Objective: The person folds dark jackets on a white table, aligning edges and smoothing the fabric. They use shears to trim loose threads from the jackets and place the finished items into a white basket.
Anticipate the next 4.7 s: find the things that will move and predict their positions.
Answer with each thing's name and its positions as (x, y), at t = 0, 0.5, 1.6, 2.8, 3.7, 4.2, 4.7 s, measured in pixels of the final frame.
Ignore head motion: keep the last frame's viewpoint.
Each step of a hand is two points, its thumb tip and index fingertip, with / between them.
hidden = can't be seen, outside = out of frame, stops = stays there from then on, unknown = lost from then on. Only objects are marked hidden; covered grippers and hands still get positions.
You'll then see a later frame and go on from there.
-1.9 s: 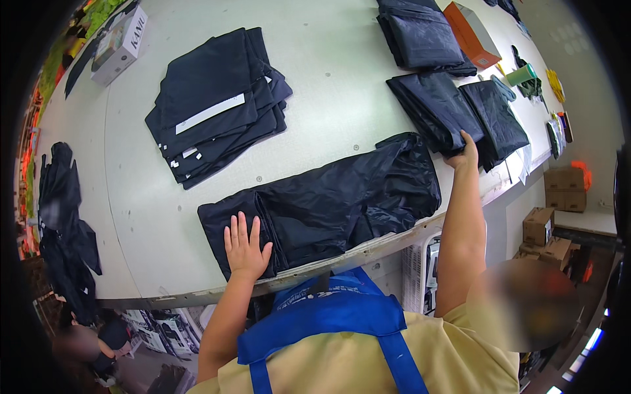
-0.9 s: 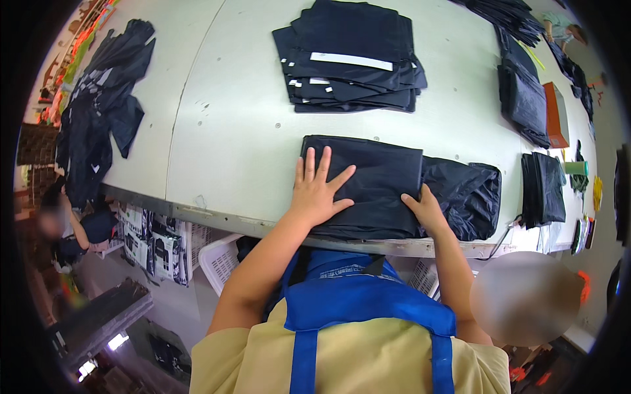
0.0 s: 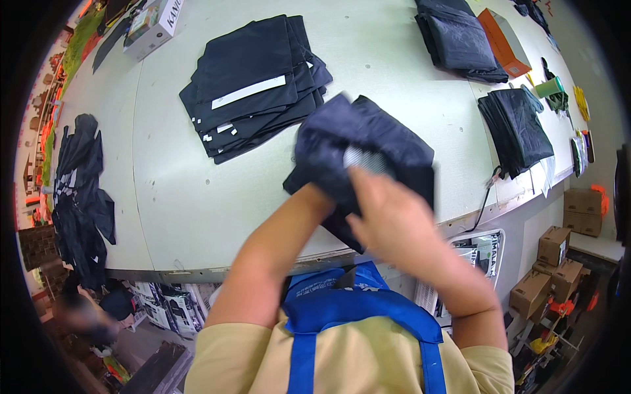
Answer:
dark navy jacket: (363, 158) (350, 171) (358, 174) stops
thread shears with black strap: (496, 174) (496, 174) (500, 171) (440, 186) (399, 221) (457, 185) (451, 183)
left hand: (376, 162)/(376, 143) (296, 203)/(302, 192) (309, 209)/(317, 204) (339, 247)/(346, 240) (334, 238)/(339, 236) (317, 237)/(326, 227) (327, 170)/(304, 139)
right hand: (356, 222)/(354, 174) (348, 248)/(350, 229) (487, 166)/(505, 172) (428, 204)/(429, 186) (405, 214)/(391, 215) (454, 185)/(451, 177) (356, 223)/(360, 204)

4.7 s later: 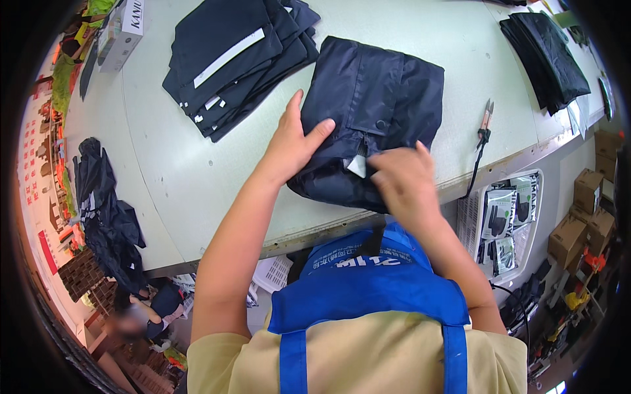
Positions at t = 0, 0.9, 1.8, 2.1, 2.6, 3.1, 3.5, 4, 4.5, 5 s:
dark navy jacket: (370, 120) (358, 159) (347, 165) (348, 171) (351, 172) (363, 165) (377, 153) (393, 142) (386, 198) (368, 172)
dark packaging bag with clear printed front: (222, 41) (222, 41) (222, 41) (222, 41) (222, 41) (222, 41) (218, 38) (262, 154) (252, 162) (224, 130)
left hand: (331, 122)/(299, 92) (380, 195)/(384, 183) (397, 236)/(391, 198) (412, 255)/(408, 211) (351, 204)/(359, 199) (376, 206)/(381, 197) (220, 96)/(215, 87) (307, 193)/(297, 168) (276, 187)/(274, 175) (293, 195)/(287, 193)
right hand: (377, 181)/(378, 158) (378, 167)/(384, 114) (376, 163)/(402, 110) (372, 204)/(391, 123) (375, 196)/(392, 129) (387, 202)/(400, 137) (398, 193)/(415, 127) (404, 174)/(424, 108) (383, 195)/(335, 150) (365, 177)/(364, 107)

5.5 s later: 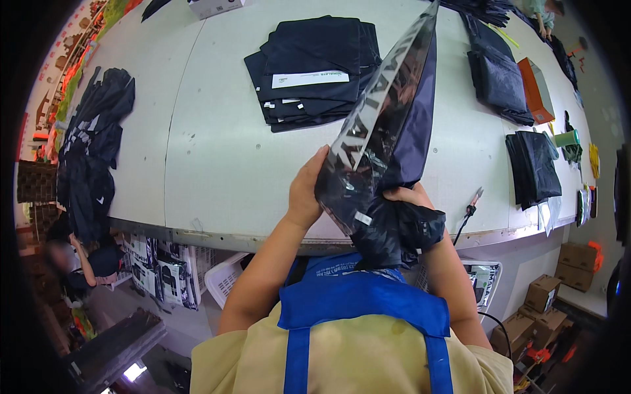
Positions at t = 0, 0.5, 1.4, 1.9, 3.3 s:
dark navy jacket: (389, 217) (410, 200) (368, 229) (390, 221) (383, 230)
dark packaging bag with clear printed front: (385, 133) (405, 145) (374, 163) (387, 157) (381, 166)
left hand: (337, 185)/(322, 148) (355, 201)/(359, 184) (352, 202)/(354, 194) (361, 220)/(356, 196) (360, 210)/(331, 186)
right hand: (387, 194)/(379, 170) (413, 196)/(409, 185) (372, 186)/(378, 162) (397, 179)/(396, 163) (410, 193)/(418, 186)

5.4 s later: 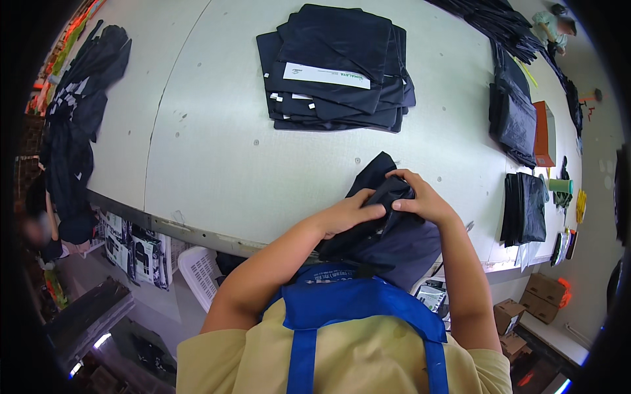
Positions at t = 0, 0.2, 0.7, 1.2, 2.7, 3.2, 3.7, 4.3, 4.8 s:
dark packaging bag with clear printed front: (396, 236) (398, 239) (394, 239) (394, 231) (391, 222) (390, 220) (382, 213) (378, 213) (378, 221)
left hand: (381, 206)/(380, 199) (372, 211)/(375, 214) (356, 192)/(353, 186) (368, 201)/(368, 202) (326, 220)/(324, 207) (335, 207)/(329, 204) (344, 203)/(346, 199) (334, 241)/(330, 237) (326, 209)/(318, 191)
right hand: (394, 207)/(392, 175) (398, 215)/(391, 184) (385, 198)/(389, 185) (367, 190)/(386, 170) (340, 235)/(344, 216) (340, 224)/(339, 207) (334, 251)/(332, 246) (336, 240)/(339, 238) (349, 221)/(371, 201)

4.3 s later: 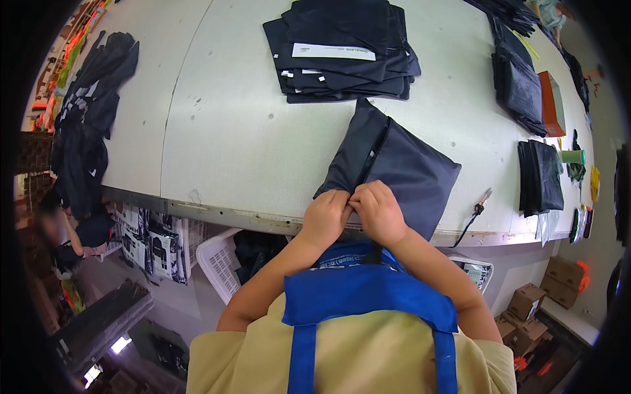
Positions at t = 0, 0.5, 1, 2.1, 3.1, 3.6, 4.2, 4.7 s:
dark packaging bag with clear printed front: (394, 172) (395, 183) (482, 298) hidden hidden hidden hidden hidden
dark navy jacket with mesh lining: hidden hidden hidden (281, 312) (278, 314) (218, 382) (221, 133) (327, 154)
left hand: (352, 205)/(348, 201) (343, 174)/(333, 160) (427, 338)/(464, 300) (309, 289)/(303, 283) (284, 322)/(285, 319) outside unknown
right hand: (355, 203)/(357, 200) (366, 182)/(386, 161) (482, 328)/(491, 314) (395, 292)/(393, 279) (361, 279)/(358, 271) (280, 324)/(251, 295) (312, 78)/(243, 112) (386, 151)/(382, 141)

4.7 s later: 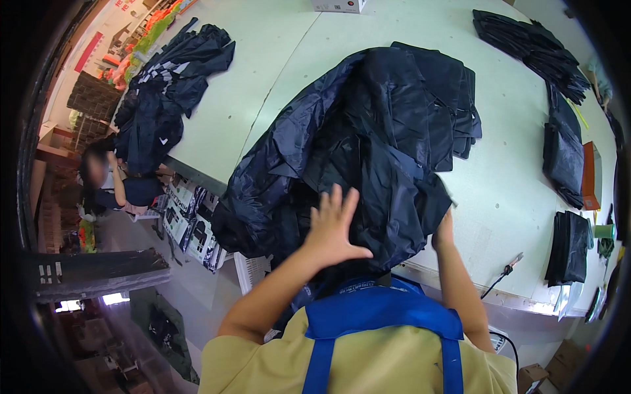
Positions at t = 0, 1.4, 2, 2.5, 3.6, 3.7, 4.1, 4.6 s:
dark navy jacket with mesh lining: (389, 192) (595, 187) (552, 125) (592, 104) (476, 124) (470, 123) (461, 138) (456, 152)
dark navy jacket: (281, 158) (298, 103) (270, 116) stops
left hand: (364, 250)/(350, 188) (298, 83)/(289, 69) (462, 112)/(475, 93) unknown

